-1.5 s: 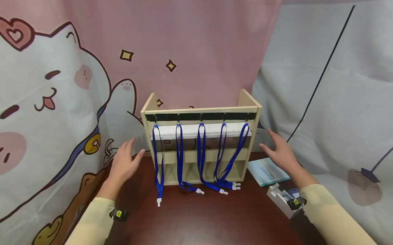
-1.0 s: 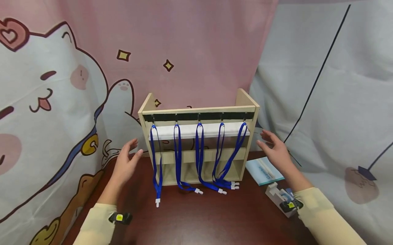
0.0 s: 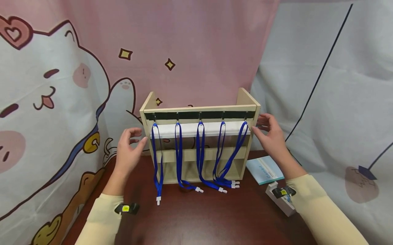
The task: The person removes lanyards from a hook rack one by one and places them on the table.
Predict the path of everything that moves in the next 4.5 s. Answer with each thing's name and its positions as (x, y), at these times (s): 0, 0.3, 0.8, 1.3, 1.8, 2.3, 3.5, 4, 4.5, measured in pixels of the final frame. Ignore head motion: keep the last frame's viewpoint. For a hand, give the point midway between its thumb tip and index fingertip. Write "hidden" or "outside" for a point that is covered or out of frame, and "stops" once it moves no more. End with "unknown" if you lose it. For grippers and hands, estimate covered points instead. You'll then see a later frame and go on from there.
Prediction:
blue lanyard with white clip: (158, 163) (158, 163) (158, 163) (158, 163) (158, 163) (154, 162) (123, 138) (119, 129) (113, 124)
left hand: (148, 134) (150, 130) (153, 128) (158, 127) (155, 127) (149, 124) (112, 99) (105, 89) (98, 84)

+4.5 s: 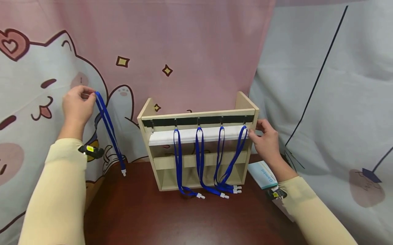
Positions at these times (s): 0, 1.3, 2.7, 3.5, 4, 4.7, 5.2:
blue lanyard with white clip: (111, 131) (121, 148) (126, 170) (127, 171) (128, 171) (128, 170) (125, 175)
left hand: (95, 91) (106, 121) (119, 147) (129, 156) (133, 163) stops

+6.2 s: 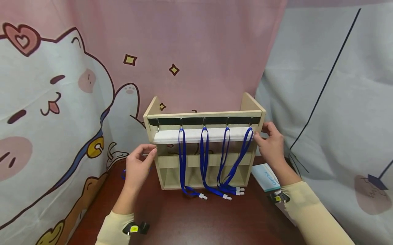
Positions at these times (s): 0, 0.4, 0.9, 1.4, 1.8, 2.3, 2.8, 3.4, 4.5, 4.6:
blue lanyard with white clip: (183, 167) (183, 167) (183, 167) (182, 168) (183, 167) (179, 166) (158, 163) (131, 162) (92, 161) (91, 161)
left hand: (160, 148) (178, 137) (185, 131) (184, 131) (183, 132) (178, 127) (157, 120) (117, 119) (68, 117) (68, 117)

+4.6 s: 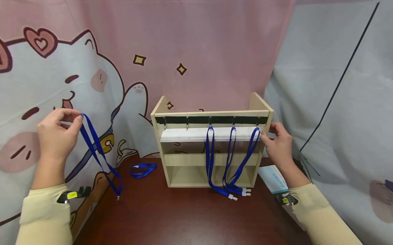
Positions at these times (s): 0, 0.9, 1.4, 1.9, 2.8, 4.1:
blue lanyard with white clip: (102, 157) (114, 170) (113, 180) (118, 188) (121, 192) (123, 195)
left hand: (81, 115) (100, 137) (107, 152) (117, 159) (123, 170) (126, 184)

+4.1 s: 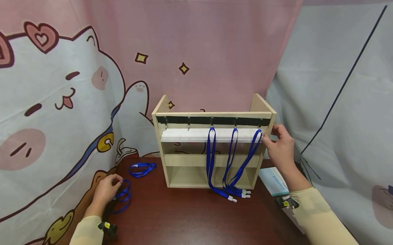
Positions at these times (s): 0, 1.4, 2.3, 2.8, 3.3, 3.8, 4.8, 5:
left hand: (125, 183) (133, 172) (176, 154) (202, 143) (214, 132) (215, 131) (213, 131) (211, 129)

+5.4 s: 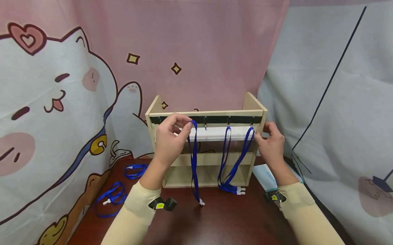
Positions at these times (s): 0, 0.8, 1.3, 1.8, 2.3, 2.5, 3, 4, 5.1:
blue lanyard with white clip: (194, 163) (160, 161) (143, 156) (131, 148) (129, 149) (129, 152) (133, 160) (143, 181) (145, 195)
left hand: (196, 123) (155, 114) (135, 109) (121, 103) (119, 108) (122, 112) (131, 120) (138, 145) (145, 164)

